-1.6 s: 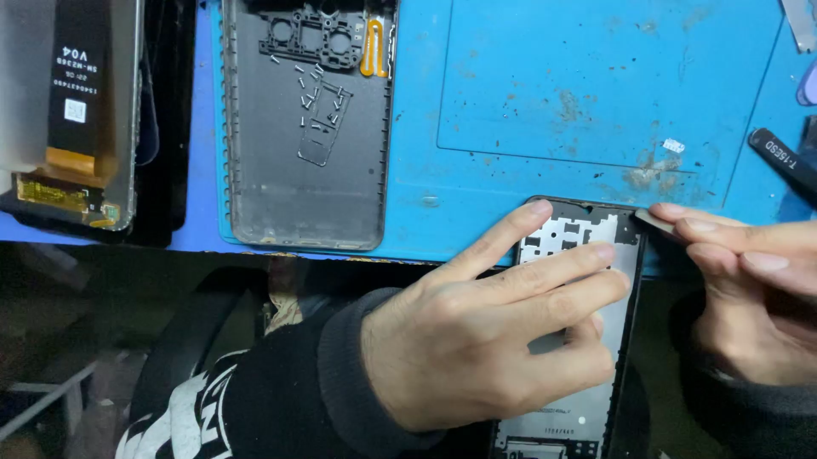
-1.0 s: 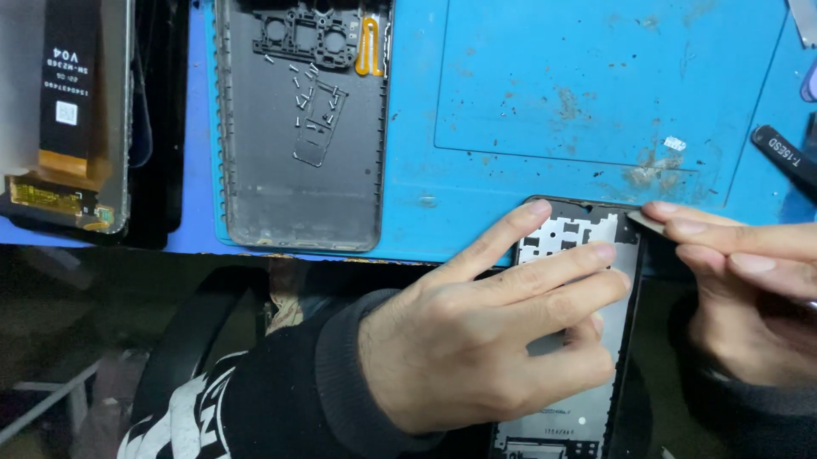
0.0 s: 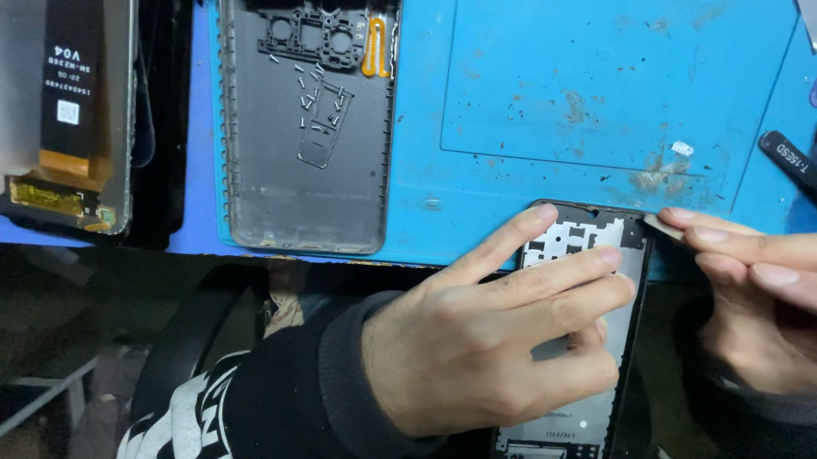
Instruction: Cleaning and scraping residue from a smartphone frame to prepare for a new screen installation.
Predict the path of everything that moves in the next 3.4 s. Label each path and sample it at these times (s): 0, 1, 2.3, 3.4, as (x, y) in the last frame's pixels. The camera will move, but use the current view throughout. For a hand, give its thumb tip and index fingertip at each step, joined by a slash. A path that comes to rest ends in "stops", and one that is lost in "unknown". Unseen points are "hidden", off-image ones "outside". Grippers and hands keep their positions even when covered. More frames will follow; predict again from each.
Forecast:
black smartphone frame with silver plate: (573, 342) (573, 343) (581, 343) (576, 360)
left hand: (581, 326)/(556, 355) (578, 329)/(557, 354) (582, 328)/(565, 352) (575, 347)/(558, 363)
right hand: (730, 256)/(754, 267) (727, 258)/(737, 267) (737, 258)/(762, 263) (777, 267)/(783, 224)

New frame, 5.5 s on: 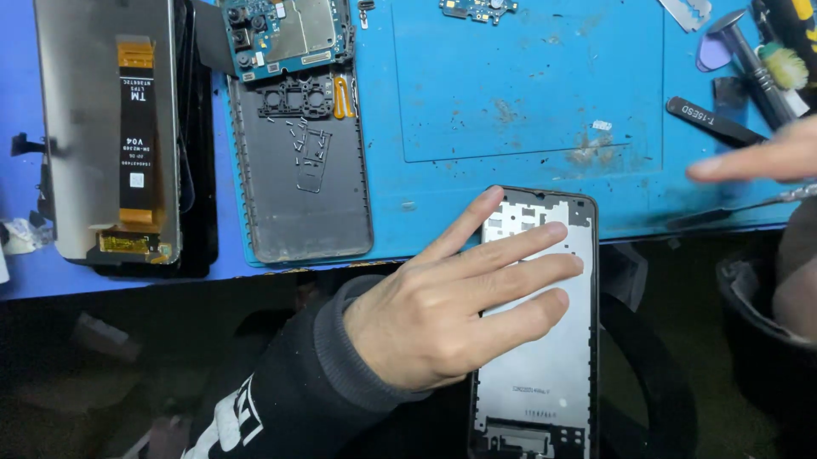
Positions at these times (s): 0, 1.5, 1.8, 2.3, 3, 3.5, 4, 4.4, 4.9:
black smartphone frame with silver plate: (536, 334) (514, 298) stops
metal scraping knife: (728, 213) (579, 212) (598, 218) (606, 217) (595, 215) (585, 211) (582, 213) (602, 214) (602, 214)
left hand: (536, 315)/(552, 301) (515, 288)/(501, 301) (516, 287)/(501, 299) (512, 281)/(490, 304) (516, 289)/(493, 307) (514, 293)/(492, 309) stops
right hand: (754, 195)/(723, 180) (616, 213)/(632, 228) (649, 234)/(629, 222) (674, 237)/(647, 222) (653, 226)/(639, 227) (642, 230)/(643, 228) (639, 233)/(645, 237) (657, 227)/(644, 224) (644, 230)/(628, 227)

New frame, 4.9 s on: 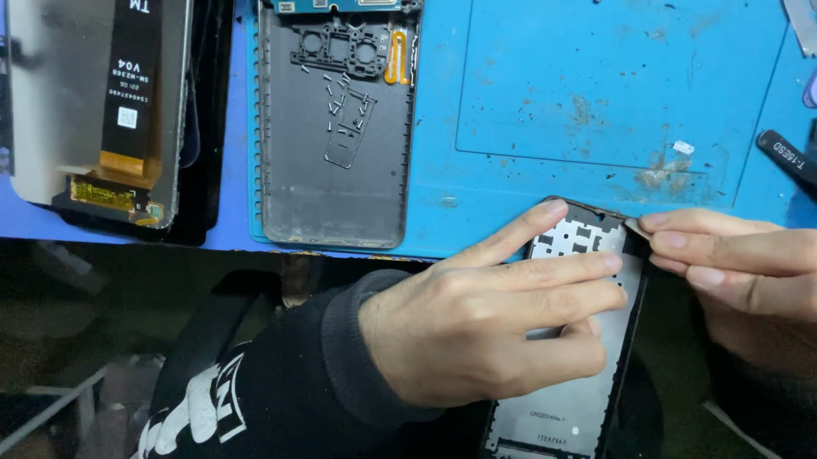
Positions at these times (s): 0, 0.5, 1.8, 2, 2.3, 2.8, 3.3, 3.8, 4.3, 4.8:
metal scraping knife: (640, 229) (637, 228) (645, 238) (640, 232) (652, 230) (637, 226) (631, 222) stops
right hand: (682, 254)/(667, 248) (676, 256)/(662, 253) (702, 285)/(674, 261) (702, 259)/(686, 248) (709, 257)/(696, 248) (701, 256)/(692, 250) (688, 256)/(683, 254) (685, 248)/(674, 247) (682, 257)/(672, 252) (680, 254)/(675, 255)

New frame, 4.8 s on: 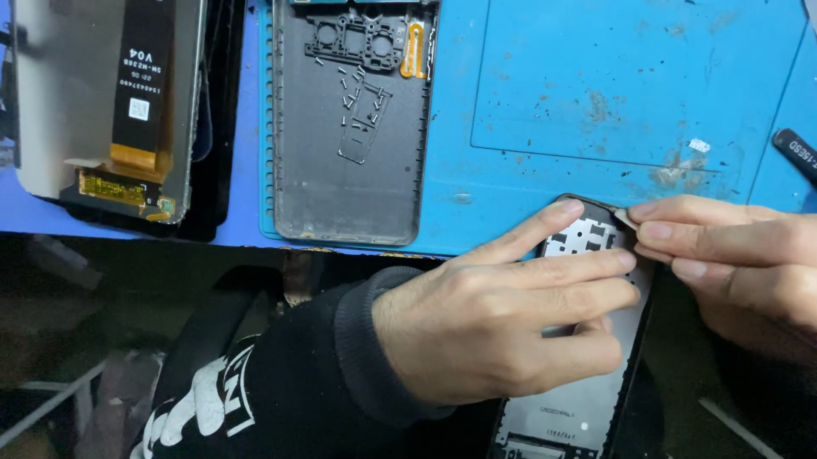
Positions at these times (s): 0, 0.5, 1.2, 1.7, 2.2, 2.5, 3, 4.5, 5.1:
metal scraping knife: (628, 221) (695, 219) (653, 230) (654, 230) (656, 228) (640, 225) (660, 237) (631, 216) (639, 217)
right hand: (682, 256)/(678, 256) (725, 255)/(724, 257) (701, 261)/(700, 256) (695, 251)/(681, 247) (685, 251)/(671, 233) (681, 248)/(666, 238) (699, 265)/(682, 247) (682, 241)/(668, 243) (677, 241)/(662, 238)

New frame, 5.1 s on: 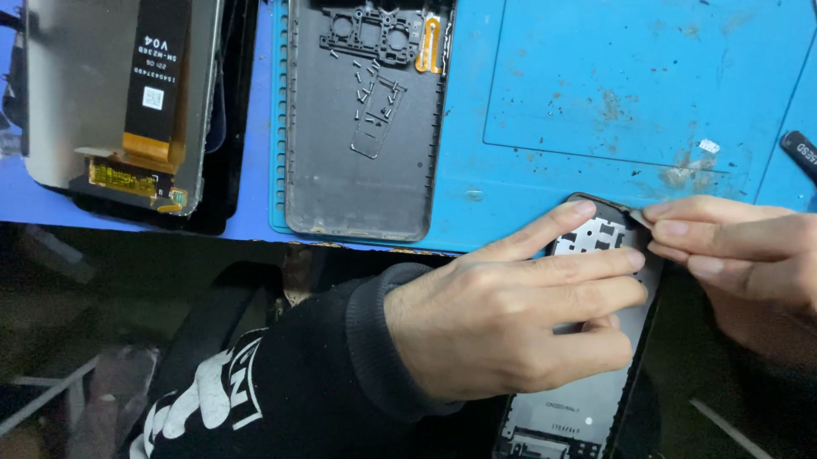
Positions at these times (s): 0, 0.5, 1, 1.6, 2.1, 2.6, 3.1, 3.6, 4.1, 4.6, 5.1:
black smartphone frame with silver plate: (586, 331) (592, 335) (589, 335) (588, 332) (593, 333) (596, 346) (632, 332) (626, 330) (631, 338) (639, 379) (596, 356)
metal scraping knife: (643, 221) (651, 225) (652, 231) (627, 218) (637, 221) (729, 233) outside outside outside outside (665, 240)
left hand: (605, 336)/(577, 341) (598, 349)/(584, 349) (597, 347)/(582, 348) (597, 345)/(585, 345) (602, 346)/(588, 349) (605, 346)/(576, 357) (591, 360)/(625, 343) (594, 363)/(605, 347) (592, 363)/(633, 344) (611, 409)/(629, 393) (599, 348)/(576, 360)
right hand: (681, 245)/(666, 242) (688, 249)/(674, 246) (696, 256)/(687, 254) (689, 252)/(670, 254) (689, 251)/(697, 256) (742, 253)/(728, 236) (807, 225)/outside (773, 235)/(816, 243) (755, 242)/(800, 239) (752, 276)/(812, 293) (735, 242)/(733, 258)

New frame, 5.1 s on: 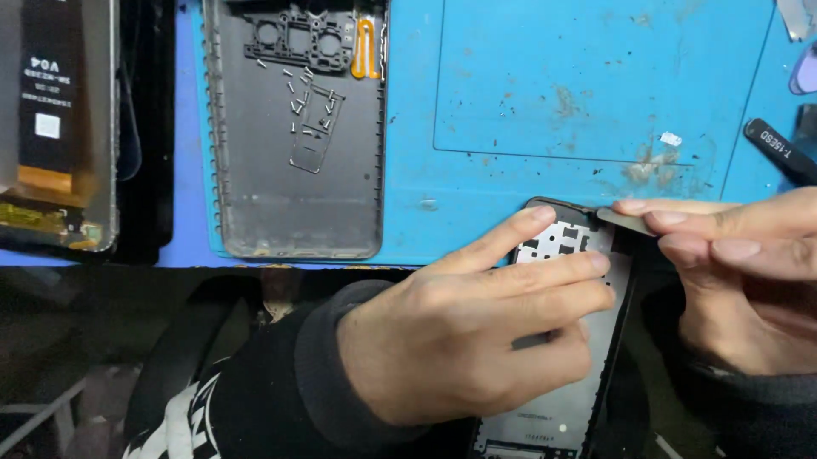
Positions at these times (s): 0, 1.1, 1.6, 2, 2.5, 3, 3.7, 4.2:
black smartphone frame with silver plate: (557, 339) (550, 325) (548, 322) (547, 325) (551, 326) (549, 326) (542, 325) (542, 324)
metal scraping knife: (631, 223) (633, 217) (624, 211) (619, 211) (629, 215) (625, 219) stops
right hand: (695, 221)/(695, 237) (681, 233)/(696, 237) (685, 236)/(696, 243) (673, 234)/(700, 238) (688, 244)/(725, 252) (667, 240)/(717, 243) (664, 230)/(685, 240) (671, 233)/(690, 245)

